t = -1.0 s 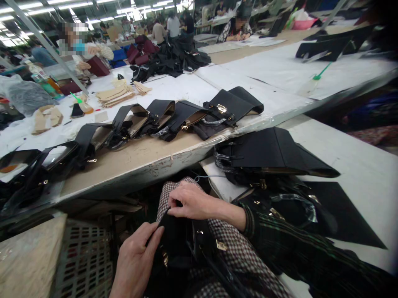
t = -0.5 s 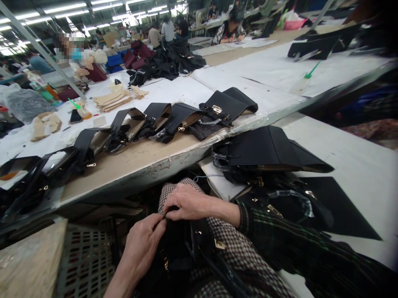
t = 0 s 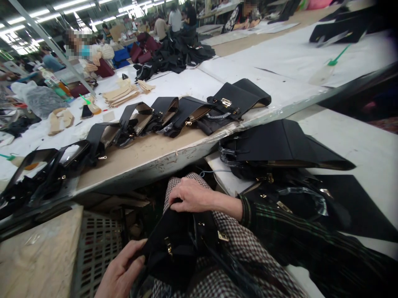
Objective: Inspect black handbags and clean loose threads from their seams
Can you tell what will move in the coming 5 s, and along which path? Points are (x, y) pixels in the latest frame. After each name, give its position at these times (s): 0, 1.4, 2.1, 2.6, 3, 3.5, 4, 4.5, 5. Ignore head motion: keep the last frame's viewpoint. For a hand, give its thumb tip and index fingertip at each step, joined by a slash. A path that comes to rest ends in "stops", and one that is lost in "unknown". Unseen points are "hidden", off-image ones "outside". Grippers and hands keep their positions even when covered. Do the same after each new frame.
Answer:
black handbag with gold hardware: (177, 248) (202, 229) (205, 227) (204, 226) (205, 222) (205, 225) (201, 231) (198, 233) (197, 238)
left hand: (147, 250)/(152, 242) (186, 211)/(185, 206) (190, 213)/(186, 218) (191, 204)/(182, 210) (187, 198)/(178, 205) (189, 197)/(179, 203) (189, 198)/(179, 204) (180, 200)/(172, 208) (180, 202)/(172, 194)
right hand: (174, 207)/(171, 207) (227, 221)/(216, 196) (226, 215)/(221, 210) (220, 207)/(225, 212) (223, 204)/(222, 196) (223, 200)/(219, 196) (194, 201)/(199, 207) (195, 201)/(196, 207) (180, 212)/(180, 205)

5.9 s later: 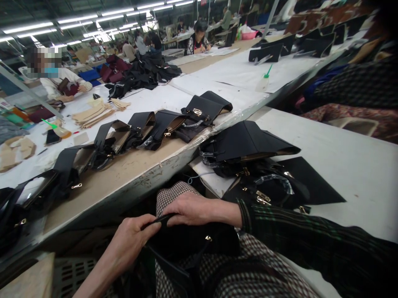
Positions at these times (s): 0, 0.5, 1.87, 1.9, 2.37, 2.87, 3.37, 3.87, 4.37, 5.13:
black handbag with gold hardware: (192, 248) (192, 250) (192, 250) (192, 250) (194, 249) (193, 246) (201, 247) (202, 243) (201, 245) (212, 246)
left hand: (160, 223)/(161, 231) (161, 226)/(162, 228) (160, 219)/(161, 228) (161, 219)/(161, 227) (164, 220)/(167, 225) (163, 222)/(161, 232) (159, 221)/(166, 223) (168, 216)/(167, 210) (165, 213)/(161, 226) (174, 229)/(167, 253)
right hand: (169, 226)/(163, 221) (168, 219)/(166, 215) (167, 218)/(164, 219) (167, 218)/(164, 219) (175, 218)/(180, 223) (213, 209)/(219, 215) (203, 226)/(198, 220) (188, 214)/(187, 213) (186, 210)/(186, 209) (174, 209)/(176, 205)

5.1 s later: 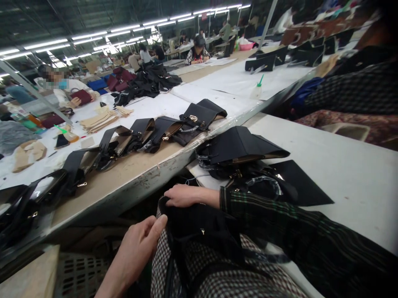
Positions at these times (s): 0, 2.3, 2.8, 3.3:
black handbag with gold hardware: (199, 236) (156, 231) hidden hidden
left hand: (164, 217)/(158, 239) (125, 219)/(130, 216) unknown

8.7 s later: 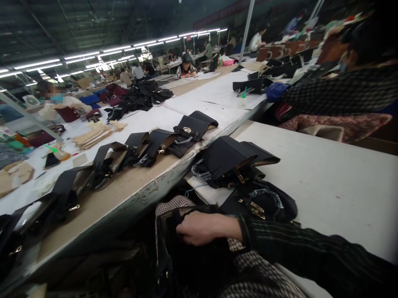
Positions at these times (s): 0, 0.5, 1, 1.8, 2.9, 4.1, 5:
black handbag with gold hardware: (196, 257) (185, 256) (190, 257) (190, 244) (189, 245) (190, 257) (192, 247)
right hand: (187, 241)/(185, 241) (156, 241)/(155, 238) (162, 226)/(170, 221) (172, 223)/(174, 223) (161, 217)/(166, 214) (161, 226)/(159, 230) (222, 235)/(212, 216)

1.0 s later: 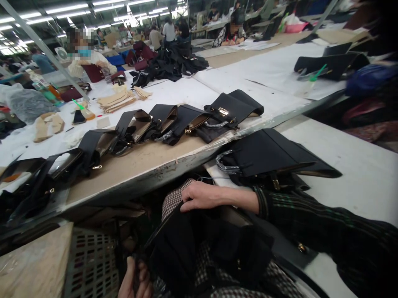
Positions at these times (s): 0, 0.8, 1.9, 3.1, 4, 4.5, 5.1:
black handbag with gold hardware: (208, 252) (210, 239) (207, 239) (207, 251) (214, 245) (208, 249) (224, 243)
left hand: (136, 254)/(145, 269) (163, 230)/(154, 225) (168, 229)/(161, 226) (158, 246)/(165, 251) (192, 218)/(196, 204) (175, 239)/(186, 211) (209, 219)/(206, 222)
right hand: (181, 211)/(190, 208) (192, 212)/(194, 211) (180, 200)/(184, 198) (179, 209)/(175, 212) (259, 248)/(244, 220) (246, 239)/(230, 216) (254, 227)/(233, 221)

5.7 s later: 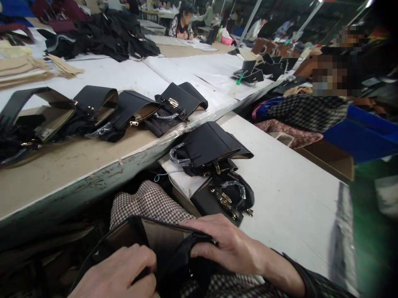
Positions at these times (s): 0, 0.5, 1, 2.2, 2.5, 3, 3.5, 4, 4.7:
black handbag with gold hardware: (155, 257) (162, 256) (159, 260) (152, 256) (150, 258) (148, 255) (147, 258) (148, 258) (163, 263)
right hand: (195, 254)/(177, 225) (193, 254)/(177, 230) (199, 261)/(181, 232) (196, 264)/(182, 212) (197, 257)/(191, 242) (199, 258)/(197, 249) (202, 255)/(184, 251) (203, 259)/(200, 249) (204, 246)/(205, 238)

